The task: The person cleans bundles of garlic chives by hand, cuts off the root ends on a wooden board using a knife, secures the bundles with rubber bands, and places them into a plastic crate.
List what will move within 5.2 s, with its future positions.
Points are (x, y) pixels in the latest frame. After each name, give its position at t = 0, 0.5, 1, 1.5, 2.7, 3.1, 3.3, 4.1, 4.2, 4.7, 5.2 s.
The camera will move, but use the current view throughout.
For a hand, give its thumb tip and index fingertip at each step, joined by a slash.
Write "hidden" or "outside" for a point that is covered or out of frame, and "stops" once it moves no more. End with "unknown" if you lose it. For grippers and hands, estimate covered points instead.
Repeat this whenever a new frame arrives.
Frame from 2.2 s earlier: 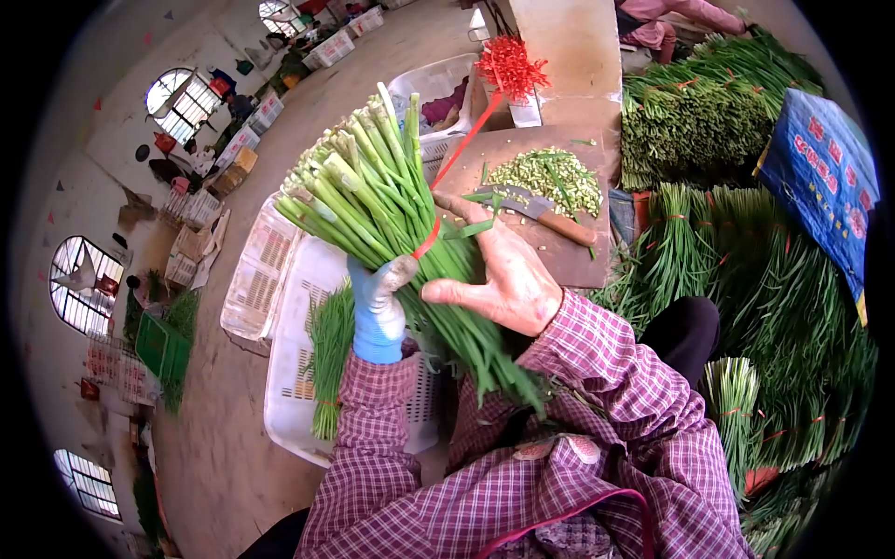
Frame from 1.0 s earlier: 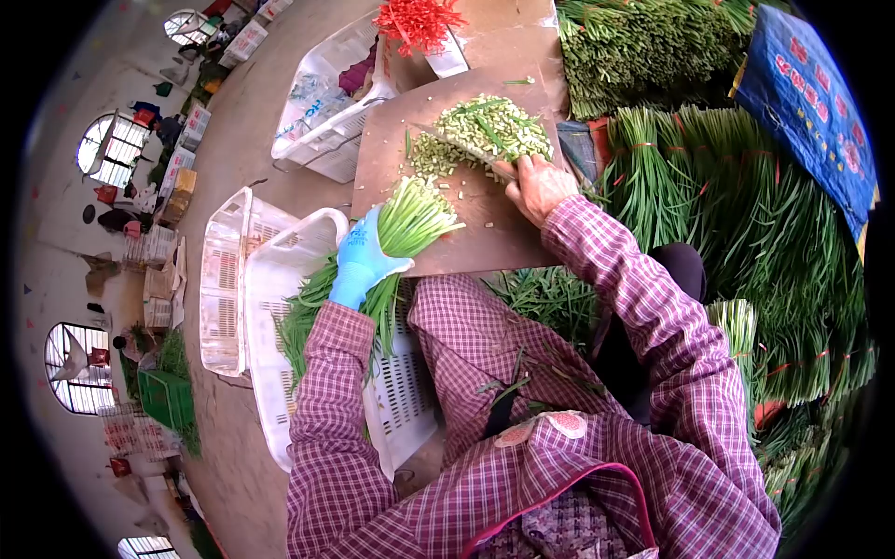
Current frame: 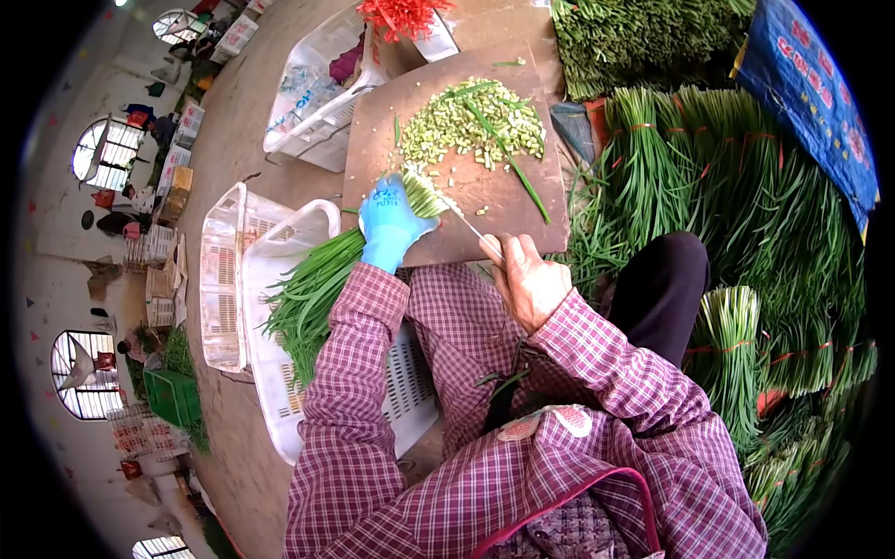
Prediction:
tied garlic chive bundle: (347, 252) (349, 254) (349, 256) (348, 252) (362, 263) (352, 297) (352, 315) (445, 403) (443, 398) (431, 398) (419, 398)
wooden-handled knife: (459, 214) (456, 214) (441, 196) (444, 197) (470, 168) (466, 198) stops
left hand: (435, 222)/(398, 184) (438, 224)/(399, 188) (437, 221)/(404, 188) (435, 219)/(403, 187) (399, 263)/(356, 202) (398, 296)/(375, 227) (395, 322)/(376, 250) (427, 401)/(443, 388) (419, 397)/(437, 384) (395, 397)/(420, 359) (376, 399)/(410, 361)
right hand: (494, 265)/(505, 244) (489, 253)/(508, 255) (466, 231)/(484, 221) (471, 238)/(484, 224) (496, 198)/(488, 170) (423, 225)/(452, 201) (442, 220)/(463, 203) (476, 295)/(462, 277) (505, 247)/(496, 225) (484, 310)/(478, 294) (467, 345)/(441, 312)

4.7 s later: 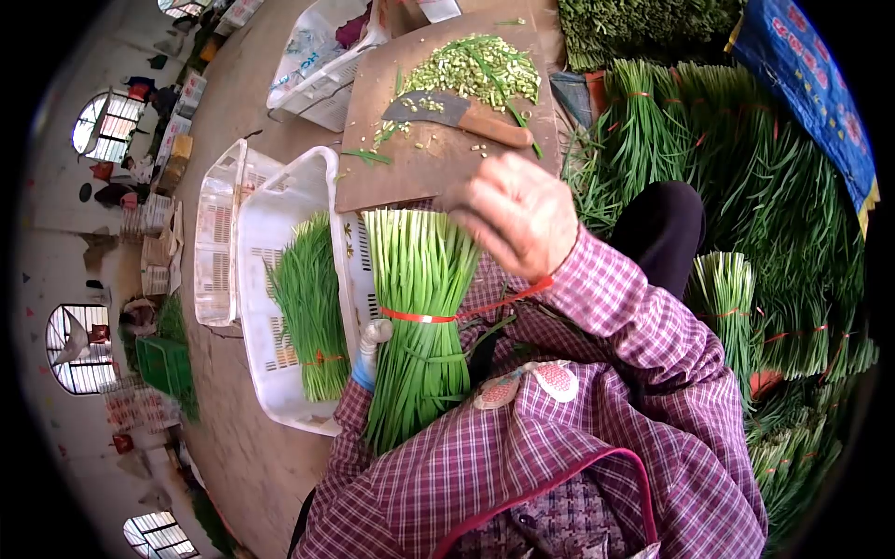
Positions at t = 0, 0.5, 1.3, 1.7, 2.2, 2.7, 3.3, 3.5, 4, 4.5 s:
tied garlic chive bundle: (417, 330) (404, 325) (431, 140) (480, 61) (392, 124) (358, 123) (346, 134) (341, 138) (334, 143) (340, 150)
left hand: (378, 324)/(408, 291) (359, 322)/(396, 288) (464, 252)/(358, 178) (284, 248)/(268, 205) (307, 67)/(338, 40) (252, 78)/(279, 59) (221, 120)/(250, 102) (224, 122)/(251, 104) (232, 122)/(262, 101) (227, 128)/(254, 105)
right hand: (471, 207)/(465, 189) (452, 230)/(426, 192) (454, 77)/(430, 56) outside (287, 39)/(324, 13) (472, 179)/(410, 127) (576, 131)/(573, 122) (492, 174)/(494, 161) (428, 191)/(399, 172) (516, 222)/(519, 205)

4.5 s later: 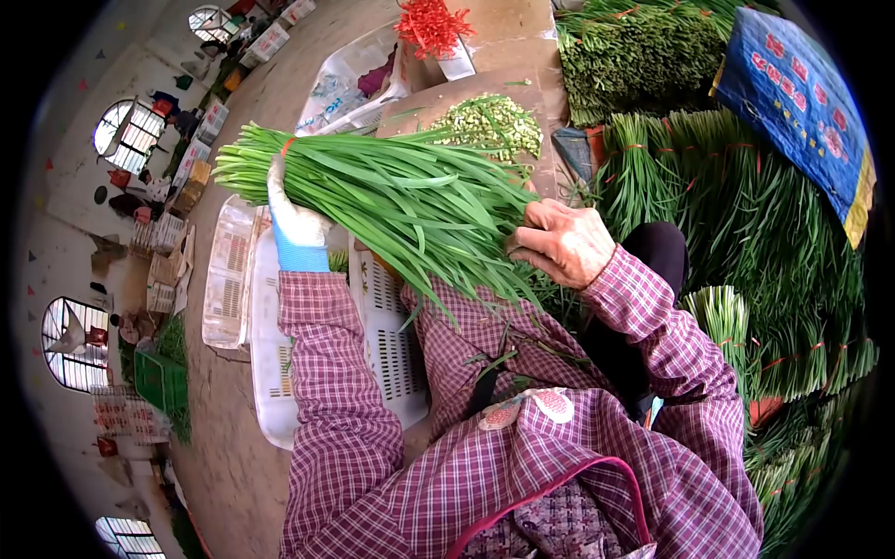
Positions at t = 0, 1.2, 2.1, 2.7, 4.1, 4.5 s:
tied garlic chive bundle: (375, 189) (327, 198) (205, 280) (162, 348) (280, 358) (282, 350)
left hand: (273, 156)/(297, 140) (364, 177)/(346, 146) (280, 352)/(275, 355) (304, 392)/(313, 404) (306, 377)/(296, 380) (308, 364)/(294, 369)
right hand: (519, 257)/(522, 243) (434, 247)/(442, 114) (258, 243)/(200, 248) (255, 329)/(221, 343) (307, 379)/(307, 379) (340, 350)/(328, 343)

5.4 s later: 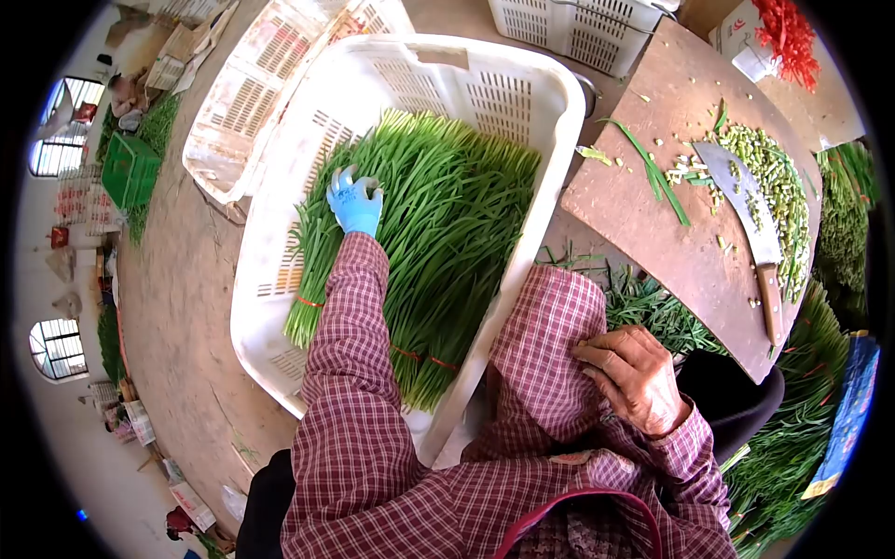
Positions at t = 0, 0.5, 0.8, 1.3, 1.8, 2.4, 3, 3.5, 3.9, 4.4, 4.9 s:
left hand: (378, 191)/(373, 186) (371, 179)/(366, 179) (393, 118)/(388, 112) (432, 194)/(435, 179) (442, 208)/(436, 195) (448, 198)/(447, 194) (465, 192)/(462, 192) (572, 176)/(571, 132) (659, 222)/(668, 184) (784, 342)/(785, 315) (821, 349)/(816, 328)
right hand: (596, 374)/(584, 349) (591, 366)/(581, 346) (590, 361)/(582, 344) (592, 366)/(584, 346) (589, 360)/(583, 344) (588, 358)/(582, 341) (588, 357)/(582, 341) (615, 374)/(630, 361) (755, 430)/(760, 427) (766, 463)/(769, 460) (789, 487)/(793, 487)

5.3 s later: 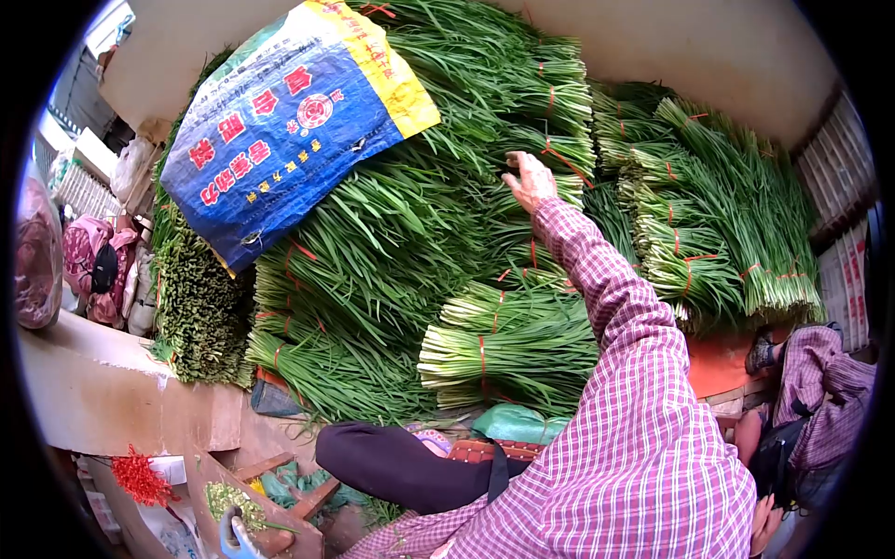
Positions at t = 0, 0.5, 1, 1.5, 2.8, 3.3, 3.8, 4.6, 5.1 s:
blue and yellow woven sack: (289, 126) (289, 126) (283, 131) (266, 144) (285, 138) stops
tied garlic chive bundle: (548, 151) (548, 151) (548, 151) (548, 151) (538, 146) (537, 149) (519, 307) (230, 529) (260, 557)
left hand: (237, 520)/(235, 515) (224, 489)/(223, 483) (233, 468)/(232, 458) (244, 428)/(243, 417) (250, 472)/(251, 466) (246, 471)/(246, 464) (342, 490)/(348, 470) outside/(249, 547) outside
right hand: (503, 177)/(510, 157) (493, 110)/(504, 86) (370, 100)/(393, 69) (325, 99)/(338, 82) (544, 166)/(546, 130) (549, 173)/(555, 144) (539, 346)/(521, 349) outside/(260, 540) outside/(273, 553)

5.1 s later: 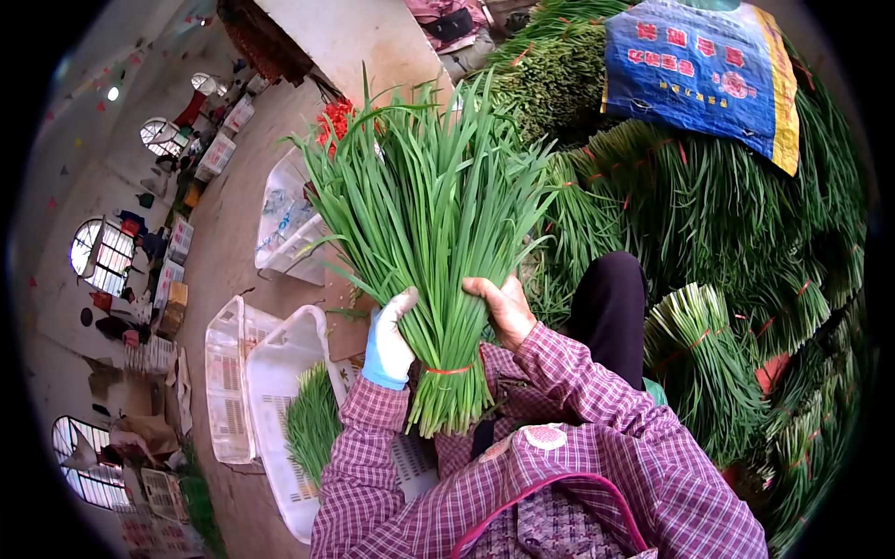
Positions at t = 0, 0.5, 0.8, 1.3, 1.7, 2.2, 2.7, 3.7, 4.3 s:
tied garlic chive bundle: (436, 259) (474, 241) (466, 243) (428, 254) (404, 260) (399, 257) (388, 264) (375, 282) (392, 311)
left hand: (401, 293)/(415, 282) (461, 287)/(420, 238) (394, 320)/(402, 290) (405, 301)/(417, 280) (394, 295)/(405, 277) (390, 298)/(398, 285) (398, 292)/(411, 276) (369, 352)/(361, 326) (370, 395)/(354, 360)
right hand: (469, 279)/(462, 267) (456, 308)/(467, 267) (453, 309)/(445, 289) (461, 294)/(464, 266) (442, 275)/(450, 265) (446, 275)/(454, 269) (429, 335)/(433, 336) (434, 292)/(435, 316) (467, 208)/(464, 186)

